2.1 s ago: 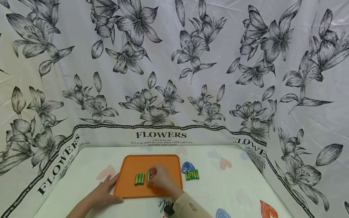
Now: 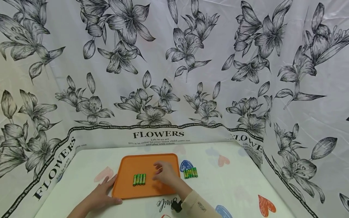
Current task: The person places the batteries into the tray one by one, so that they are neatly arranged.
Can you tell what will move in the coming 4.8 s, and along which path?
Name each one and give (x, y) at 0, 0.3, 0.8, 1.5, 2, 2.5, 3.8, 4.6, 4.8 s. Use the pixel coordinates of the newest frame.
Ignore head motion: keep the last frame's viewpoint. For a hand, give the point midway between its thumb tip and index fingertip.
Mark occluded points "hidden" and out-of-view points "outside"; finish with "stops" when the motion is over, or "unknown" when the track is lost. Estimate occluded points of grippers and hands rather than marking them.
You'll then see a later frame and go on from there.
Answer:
green AA battery: (195, 172) (195, 172) (195, 172) (195, 172) (195, 172) (195, 172) (193, 169) (177, 167) (173, 167)
right hand: (148, 173) (153, 171) (163, 171) (179, 173) (188, 172) (191, 174) (188, 172) (172, 169) (169, 170)

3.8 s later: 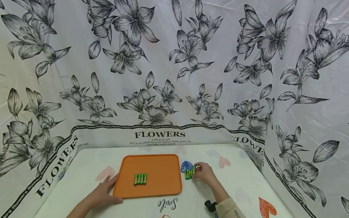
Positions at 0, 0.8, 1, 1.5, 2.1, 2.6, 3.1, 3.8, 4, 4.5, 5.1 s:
green AA battery: (194, 170) (178, 167) (175, 167) (167, 169) (157, 174) (150, 176) (148, 178) stops
right hand: (190, 173) (173, 170) (170, 170) (163, 172) (152, 177) (144, 179) (142, 182) (142, 180) (144, 178) (151, 175) (163, 173)

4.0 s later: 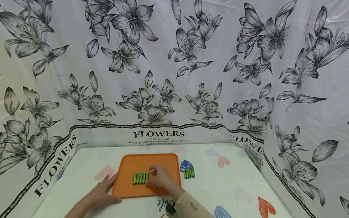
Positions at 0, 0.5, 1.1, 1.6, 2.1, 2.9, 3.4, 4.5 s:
green AA battery: (193, 174) (193, 174) (193, 174) (193, 174) (193, 174) (193, 174) (195, 173) (187, 167)
right hand: (143, 178) (150, 174) (162, 172) (173, 171) (186, 169) (188, 175) (192, 176) (182, 169)

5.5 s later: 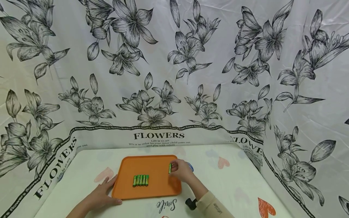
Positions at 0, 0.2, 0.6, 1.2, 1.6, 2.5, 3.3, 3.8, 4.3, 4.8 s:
green AA battery: (170, 168) (167, 170) (163, 172) (155, 174) (152, 177) (150, 179) stops
right hand: (165, 171) (162, 172) (158, 174) (150, 176) (145, 180) (144, 181) (153, 173) (163, 172) (173, 171) (182, 170)

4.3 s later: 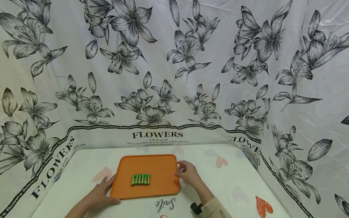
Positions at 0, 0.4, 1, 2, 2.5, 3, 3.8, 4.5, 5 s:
green AA battery: (189, 175) (189, 175) (189, 175) (189, 172) (183, 167) (174, 167) (156, 171) (152, 179) (151, 179)
right hand: (172, 170) (180, 169) (185, 175) (185, 173) (179, 169) (169, 168) (150, 174) (146, 181) (145, 181)

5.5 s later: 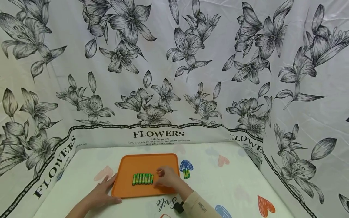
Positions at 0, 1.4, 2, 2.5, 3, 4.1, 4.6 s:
green AA battery: (188, 174) (188, 174) (189, 173) (186, 169) (175, 168) (156, 176) (154, 178)
right hand: (151, 179) (183, 174) (185, 175) (181, 171) (170, 170) (150, 179) (149, 181)

